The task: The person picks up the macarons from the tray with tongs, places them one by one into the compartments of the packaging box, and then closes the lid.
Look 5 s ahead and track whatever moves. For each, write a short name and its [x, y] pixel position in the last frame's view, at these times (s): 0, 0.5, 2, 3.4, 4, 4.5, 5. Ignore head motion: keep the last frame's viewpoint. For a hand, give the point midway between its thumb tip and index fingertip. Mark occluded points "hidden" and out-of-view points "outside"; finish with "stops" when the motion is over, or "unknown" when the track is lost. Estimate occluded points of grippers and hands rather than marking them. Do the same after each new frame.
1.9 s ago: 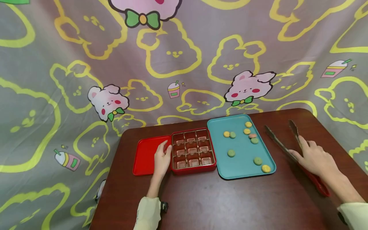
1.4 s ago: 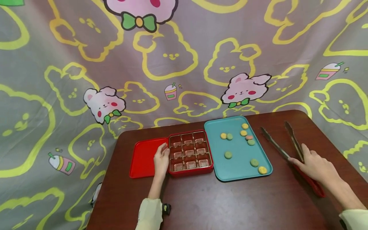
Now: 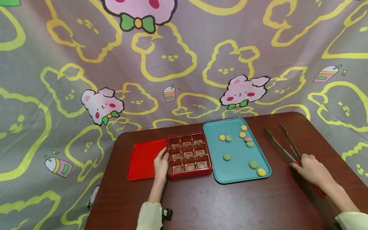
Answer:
metal tongs with red handles: [292, 155] [291, 147] [264, 152] [260, 154] [262, 154] [260, 146] [247, 143]
right hand: [299, 165] [299, 156] [271, 161] [267, 161] [270, 161] [269, 155] [255, 151]

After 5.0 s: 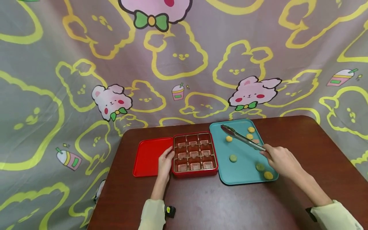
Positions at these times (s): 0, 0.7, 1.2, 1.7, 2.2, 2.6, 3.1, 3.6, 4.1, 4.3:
metal tongs with red handles: [255, 145] [239, 147] [232, 150] [231, 150] [235, 148] [242, 146] [251, 145] [258, 150] [261, 153] [261, 153]
right hand: [263, 154] [245, 153] [238, 156] [238, 157] [242, 156] [249, 153] [259, 154] [265, 159] [268, 162] [268, 163]

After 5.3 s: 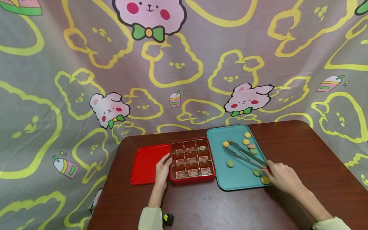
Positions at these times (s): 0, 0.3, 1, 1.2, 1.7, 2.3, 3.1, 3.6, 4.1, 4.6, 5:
metal tongs with red handles: [258, 162] [258, 162] [259, 163] [259, 163] [258, 162] [257, 161] [256, 159] [252, 160] [246, 163] [242, 168] [241, 170]
yellow macaron: [226, 144] [226, 144] [226, 144] [226, 144] [226, 144] [226, 144] [223, 141] [217, 140] [209, 145] [204, 150] [203, 153]
right hand: [265, 172] [266, 172] [267, 172] [267, 172] [266, 171] [266, 171] [265, 170] [261, 170] [256, 174] [251, 177] [248, 178]

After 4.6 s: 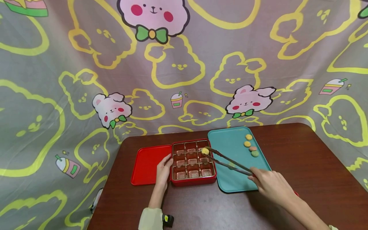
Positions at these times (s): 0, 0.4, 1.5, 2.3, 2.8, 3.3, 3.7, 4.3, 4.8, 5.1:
metal tongs with red handles: [243, 170] [242, 172] [243, 173] [247, 169] [252, 169] [256, 167] [260, 167] [263, 171] stops
yellow macaron: [205, 151] [204, 154] [206, 155] [204, 161] stops
right hand: [252, 179] [249, 180] [250, 181] [252, 177] [257, 175] [264, 177] [267, 176] [269, 178] [272, 180] [271, 181]

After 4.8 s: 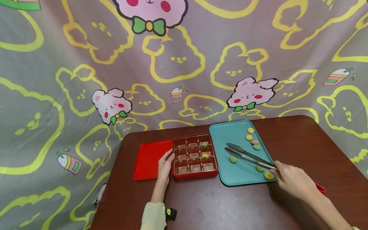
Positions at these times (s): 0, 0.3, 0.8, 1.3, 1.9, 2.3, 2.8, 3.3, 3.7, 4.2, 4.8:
metal tongs with red handles: [266, 164] [267, 166] [269, 167] [271, 168] [272, 169] [273, 171] [275, 171] [275, 171] [275, 168] [273, 165] [268, 163]
green macaron: [233, 159] [233, 159] [233, 159] [233, 159] [233, 159] [233, 158] [233, 159] [234, 157] [235, 155] [234, 152] [227, 149]
right hand: [274, 173] [273, 175] [273, 173] [275, 174] [277, 177] [278, 178] [280, 179] [281, 179] [283, 178] [280, 174] [275, 173]

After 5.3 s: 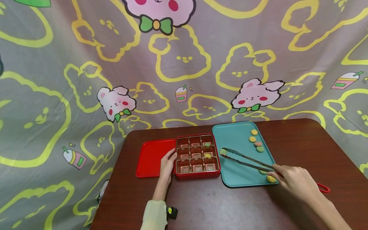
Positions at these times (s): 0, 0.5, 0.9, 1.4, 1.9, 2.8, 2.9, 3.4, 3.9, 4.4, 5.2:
metal tongs with red handles: [265, 167] [259, 168] [255, 171] [253, 172] [256, 170] [272, 166] [274, 165] [278, 159] [279, 155] stops
green macaron: [223, 152] [219, 153] [215, 157] [212, 161] [212, 168] stops
right hand: [274, 178] [269, 178] [264, 179] [261, 180] [262, 179] [277, 173] [279, 173] [285, 168] [285, 163] [284, 160] [283, 160]

